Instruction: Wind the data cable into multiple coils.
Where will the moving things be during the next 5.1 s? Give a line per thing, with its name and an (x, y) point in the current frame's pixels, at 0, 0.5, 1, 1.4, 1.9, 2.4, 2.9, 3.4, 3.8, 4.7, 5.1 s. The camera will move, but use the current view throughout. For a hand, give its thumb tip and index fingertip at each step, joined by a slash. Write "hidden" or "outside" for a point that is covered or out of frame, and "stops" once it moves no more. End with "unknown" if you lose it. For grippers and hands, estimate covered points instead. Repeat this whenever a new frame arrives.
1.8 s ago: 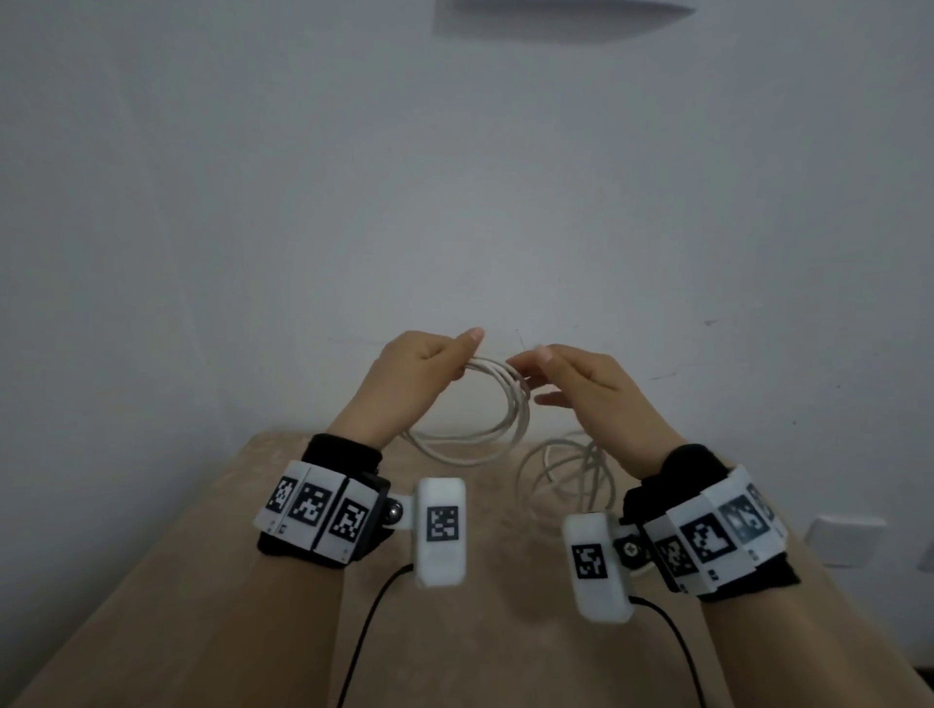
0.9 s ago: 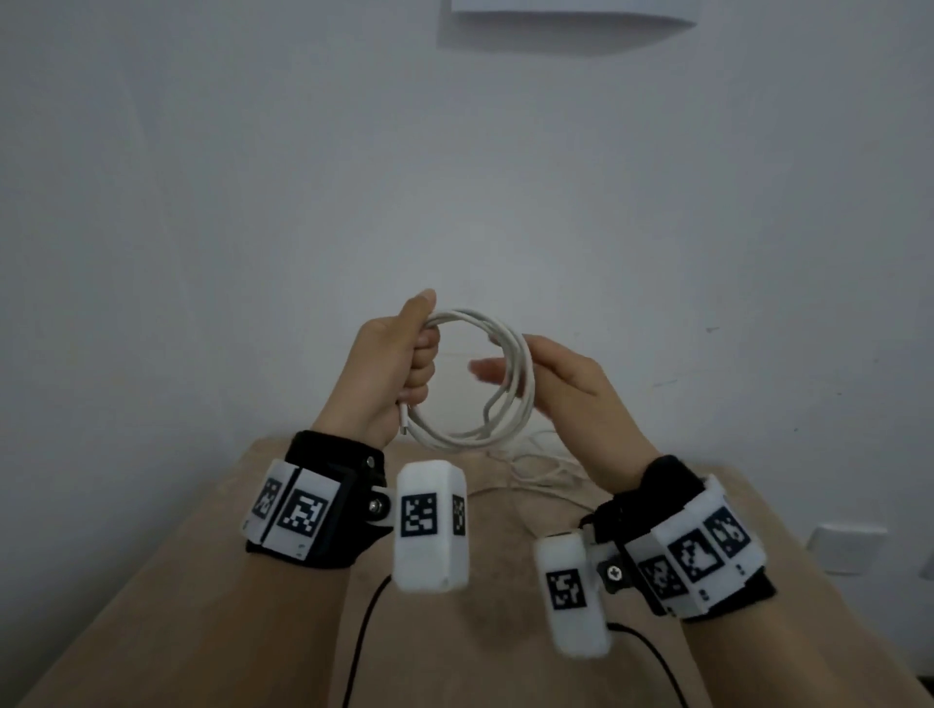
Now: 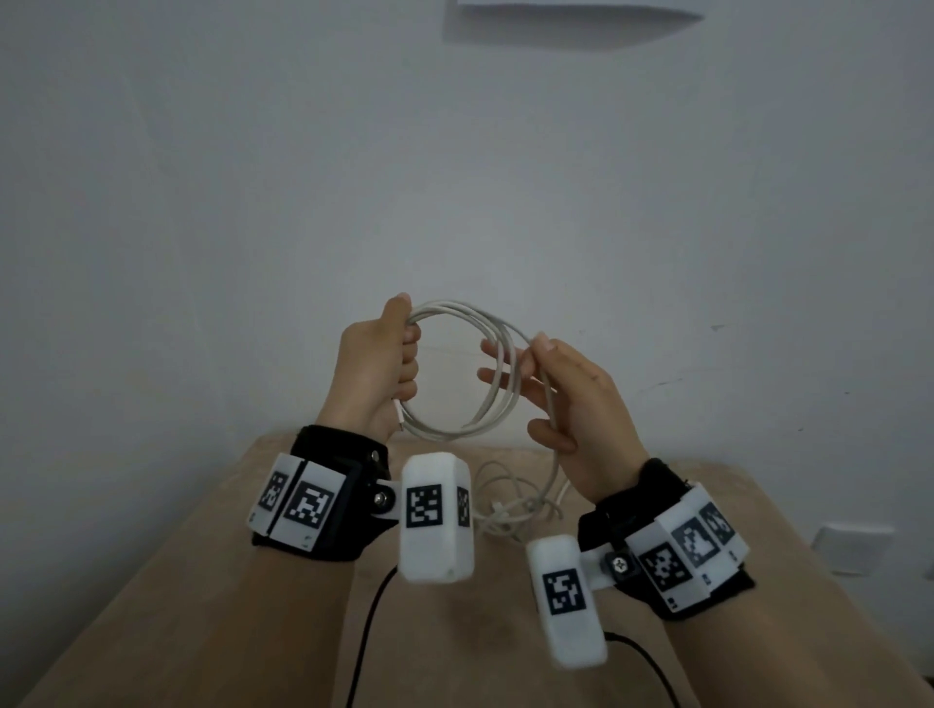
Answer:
white data cable: (504, 391) (510, 387) (521, 407) (513, 457) (494, 416) (460, 374) (463, 382) (475, 392) (452, 384) (454, 383) (402, 354)
left hand: (409, 298)/(401, 338) (408, 303)/(400, 336) (449, 321)/(450, 352) (489, 330)/(475, 386) (448, 294)/(409, 339) (379, 261)/(359, 314) (384, 268)/(350, 322) (412, 273)/(376, 324) (384, 269)/(355, 318) (389, 268)/(363, 318) (286, 244)/(271, 306)
right hand: (535, 336)/(531, 378) (531, 345)/(491, 368) (561, 336)/(537, 360) (521, 363)/(512, 400) (512, 380)/(492, 379) (511, 426)/(499, 389) (548, 379)/(535, 378) (509, 404)/(486, 420) (493, 435)/(480, 390) (481, 454)/(478, 441) (581, 423)/(567, 442)

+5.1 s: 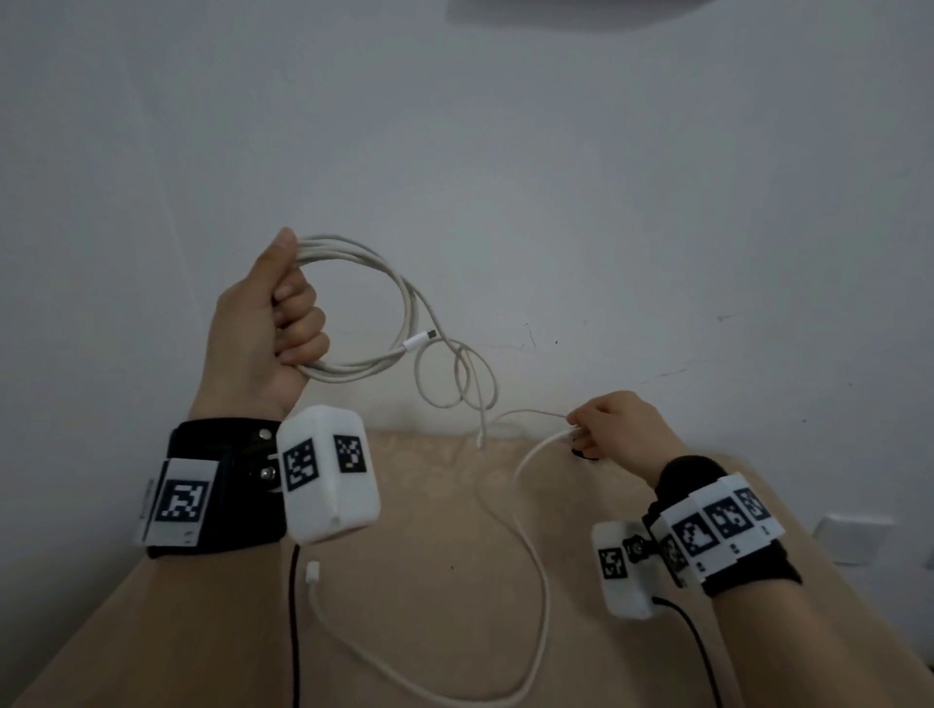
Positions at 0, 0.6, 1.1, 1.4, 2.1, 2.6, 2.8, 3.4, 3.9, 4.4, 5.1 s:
white data cable: (406, 343) (472, 355) (442, 337) (451, 344) (459, 347) (488, 377) (494, 381) (470, 361) (412, 334) (387, 316) (416, 327)
left hand: (288, 230)/(274, 294) (372, 226)/(347, 293) (328, 228)/(309, 295) (344, 232)/(323, 298) (356, 230)/(331, 296) (403, 242)/(372, 301) (418, 246)/(382, 305) (377, 236)/(349, 298) (289, 218)/(272, 290) (239, 198)/(229, 275) (292, 204)/(273, 276)
right hand: (585, 414)/(571, 433) (499, 421)/(482, 377) (584, 418)/(563, 388) (548, 390)/(535, 383) (541, 369)/(528, 363) (534, 362)/(509, 345) (517, 388)/(491, 355) (506, 427)/(500, 422) (560, 431)/(553, 395) (630, 416)/(595, 400) (510, 418)/(485, 405)

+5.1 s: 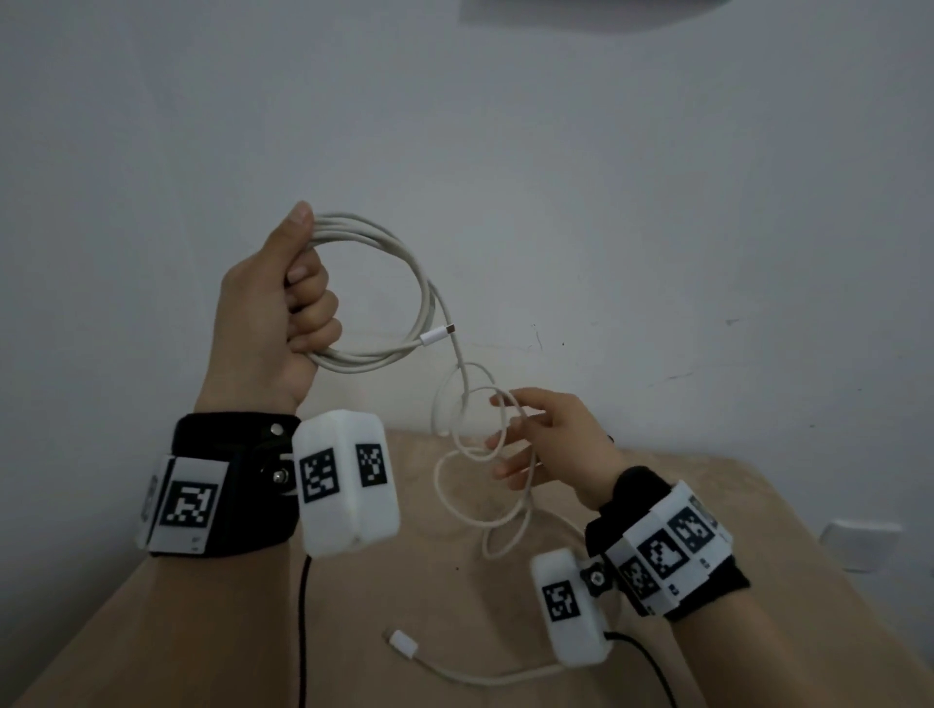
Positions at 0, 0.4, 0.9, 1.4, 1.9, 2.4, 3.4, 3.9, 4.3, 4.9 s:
white data cable: (425, 327) (370, 297) (311, 271) (434, 325) (476, 340) (532, 383) (531, 373) (548, 402) (538, 455) (543, 461)
left hand: (303, 203)/(284, 275) (214, 202)/(210, 277) (93, 175)/(123, 297) (304, 200)/(285, 274) (359, 207)/(329, 280) (435, 238)/(398, 302) (424, 270)/(436, 317) (464, 293)/(468, 336) (506, 314)/(496, 374) (530, 326)/(479, 365)
right hand: (517, 419)/(491, 406) (617, 407)/(596, 401) (656, 440)/(640, 435) (613, 428)/(601, 418) (546, 362)/(527, 368) (544, 374)/(512, 341) (567, 315)/(554, 326) (574, 325)/(570, 345) (538, 367)/(542, 387) (547, 363)/(547, 384)

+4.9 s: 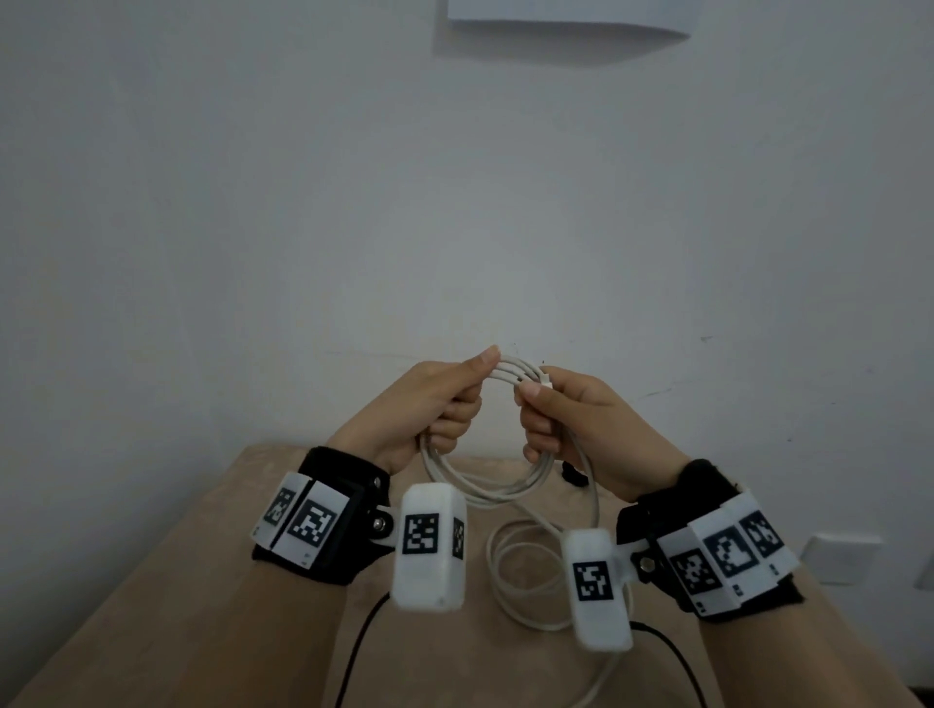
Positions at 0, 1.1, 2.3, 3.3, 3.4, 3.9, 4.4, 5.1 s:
white data cable: (518, 482) (496, 441) (506, 437) (519, 443) (520, 447) (519, 481) (518, 532) (521, 446)
left hand: (503, 347)/(453, 387) (441, 321)/(414, 363) (441, 321)/(432, 359) (456, 325)/(450, 354) (456, 329)/(449, 361) (447, 319)/(491, 391) (532, 400)/(512, 470) (470, 331)/(435, 377)
right hand: (522, 383)/(521, 404) (541, 375)/(526, 374) (557, 344)/(531, 359) (567, 326)/(540, 362) (564, 328)/(544, 368) (540, 349)/(550, 395) (492, 413)/(519, 468) (543, 367)/(509, 396)

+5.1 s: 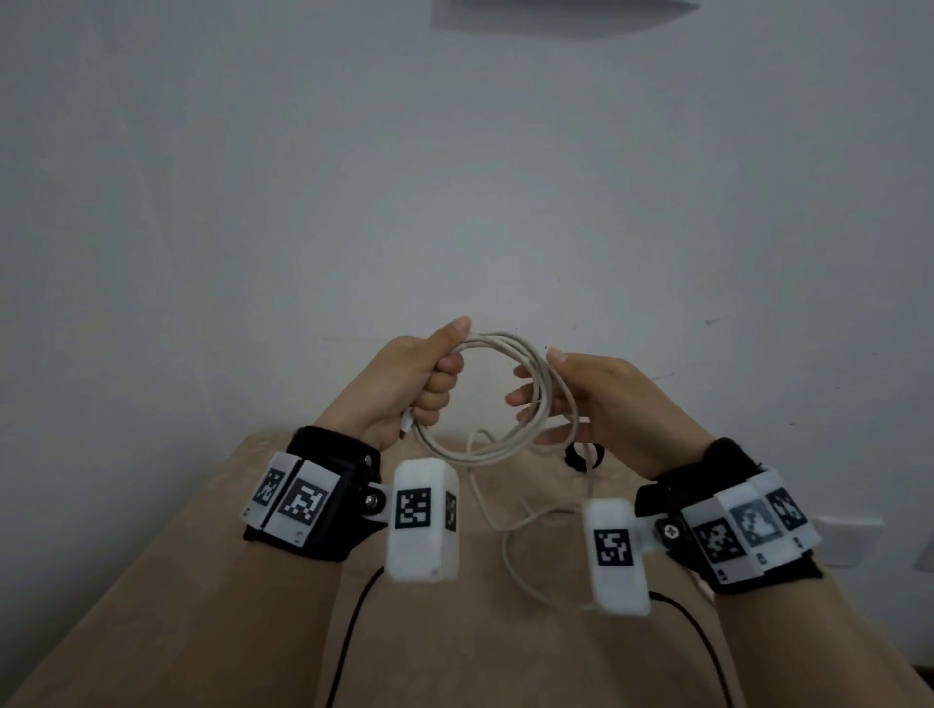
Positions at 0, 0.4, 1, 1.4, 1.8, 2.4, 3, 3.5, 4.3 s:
white data cable: (525, 431) (498, 386) (445, 351) (509, 407) (507, 395) (503, 392) (507, 400) (518, 424) (520, 418)
black velcro cable strap: (584, 457) (584, 457) (565, 566) (644, 605) stops
left hand: (473, 315)/(438, 362) (420, 278)/(391, 331) (325, 244)/(314, 307) (443, 280)/(408, 331) (419, 269)/(401, 324) (406, 282)/(415, 334) (425, 302)/(429, 350) (433, 303)/(450, 350) (445, 293)/(411, 343)
right hand: (548, 351)/(512, 381) (555, 369)/(538, 371) (589, 339)/(567, 360) (534, 333)/(510, 354) (554, 330)/(535, 331) (548, 323)/(515, 341) (557, 327)/(535, 344) (555, 330)/(540, 356) (540, 340)/(492, 357)

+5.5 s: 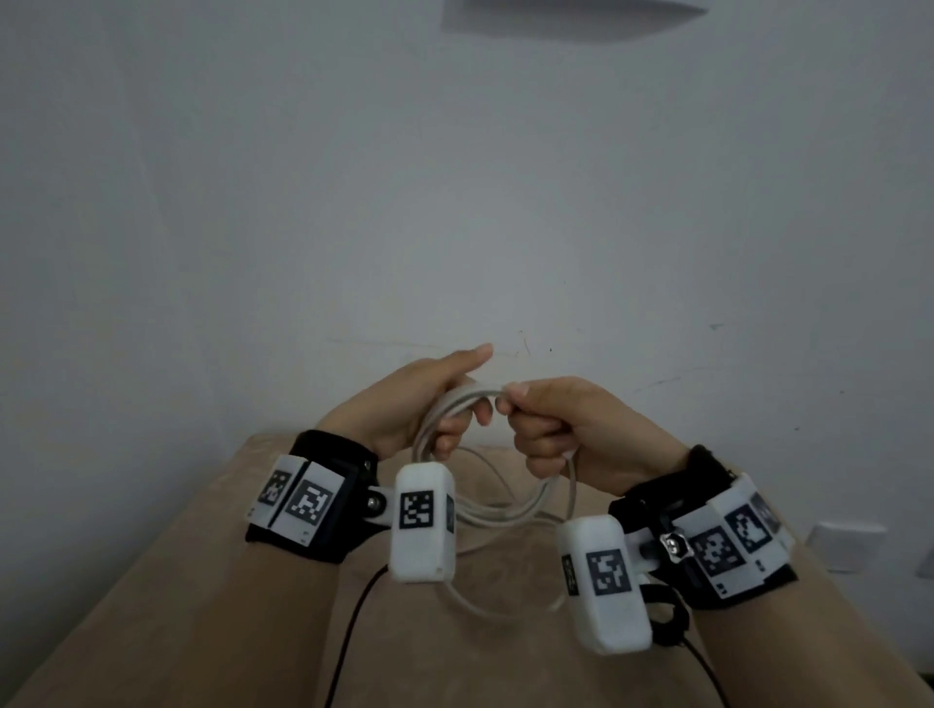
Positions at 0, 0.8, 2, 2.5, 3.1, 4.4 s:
white data cable: (511, 499) (531, 443) (513, 529) (522, 499) (465, 372) (386, 321)
left hand: (495, 346)/(484, 416) (483, 314)/(439, 359) (514, 374)/(490, 462) (536, 355)/(497, 428) (384, 266)/(349, 333) (268, 229)/(252, 314)
right hand: (510, 380)/(505, 409) (577, 317)/(507, 360) (479, 444)/(486, 469) (494, 409)/(515, 444) (591, 367)/(576, 369) (536, 398)/(531, 399)

